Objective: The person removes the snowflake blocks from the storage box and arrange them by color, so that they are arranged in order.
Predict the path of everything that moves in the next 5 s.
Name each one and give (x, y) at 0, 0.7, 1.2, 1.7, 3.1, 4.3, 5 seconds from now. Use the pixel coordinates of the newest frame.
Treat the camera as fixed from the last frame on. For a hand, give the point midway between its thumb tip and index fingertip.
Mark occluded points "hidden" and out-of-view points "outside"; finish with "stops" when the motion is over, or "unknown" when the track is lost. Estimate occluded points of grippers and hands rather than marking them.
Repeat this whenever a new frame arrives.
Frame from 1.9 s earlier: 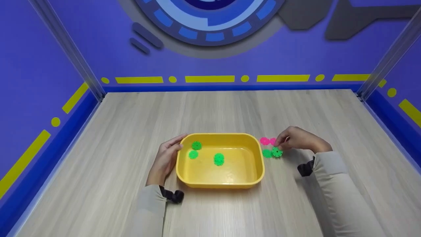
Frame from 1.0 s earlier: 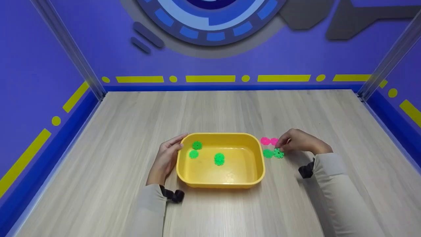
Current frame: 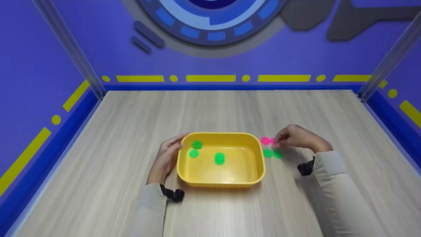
right hand: (278, 147) (271, 142) (260, 138) (245, 139) (221, 155) (222, 160) (223, 160)

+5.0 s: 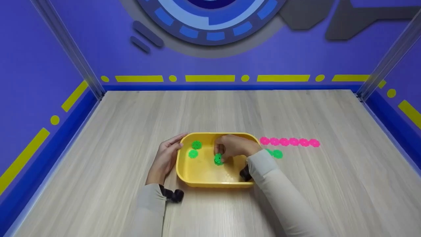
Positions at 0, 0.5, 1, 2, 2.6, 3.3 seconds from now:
green snowflake block: (218, 158) (218, 159) (221, 156) (234, 144) (249, 140) (261, 139)
right hand: (222, 160) (222, 160) (225, 155) (237, 144) (253, 141) (264, 139)

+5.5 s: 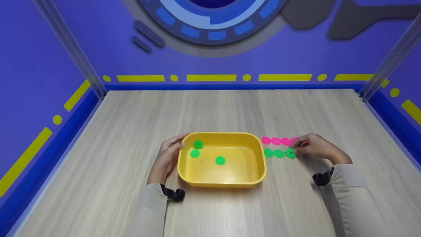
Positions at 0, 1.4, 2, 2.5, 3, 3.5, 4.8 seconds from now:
right hand: (295, 153) (293, 151) (284, 143) (268, 137) (247, 140) (233, 146) (220, 161)

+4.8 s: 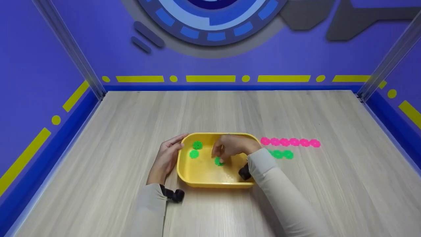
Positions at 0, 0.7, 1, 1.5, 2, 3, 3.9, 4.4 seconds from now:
green snowflake block: (219, 161) (219, 162) (218, 161) (218, 161) (222, 155) (243, 142) (271, 141) (283, 145)
right hand: (219, 161) (222, 165) (222, 164) (222, 162) (225, 155) (244, 143) (273, 141) (286, 145)

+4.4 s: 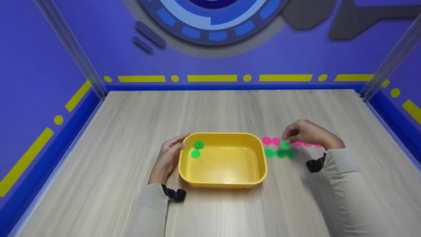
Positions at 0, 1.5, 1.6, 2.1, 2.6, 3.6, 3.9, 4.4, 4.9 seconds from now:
green snowflake block: (285, 144) (300, 153) stops
right hand: (287, 145) (301, 152) (301, 153) (300, 152) (298, 147) (259, 131) (246, 131) (225, 136) (212, 145)

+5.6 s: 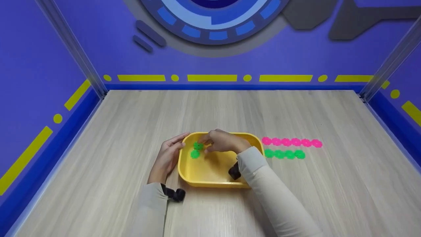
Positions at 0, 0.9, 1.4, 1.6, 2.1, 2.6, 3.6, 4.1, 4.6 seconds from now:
green snowflake block: (198, 145) (201, 153) (205, 160) (205, 161) (206, 161) (208, 160) (216, 149) (229, 143) (242, 139)
right hand: (204, 151) (204, 157) (206, 161) (208, 163) (211, 164) (211, 161) (218, 149) (231, 143) (244, 138)

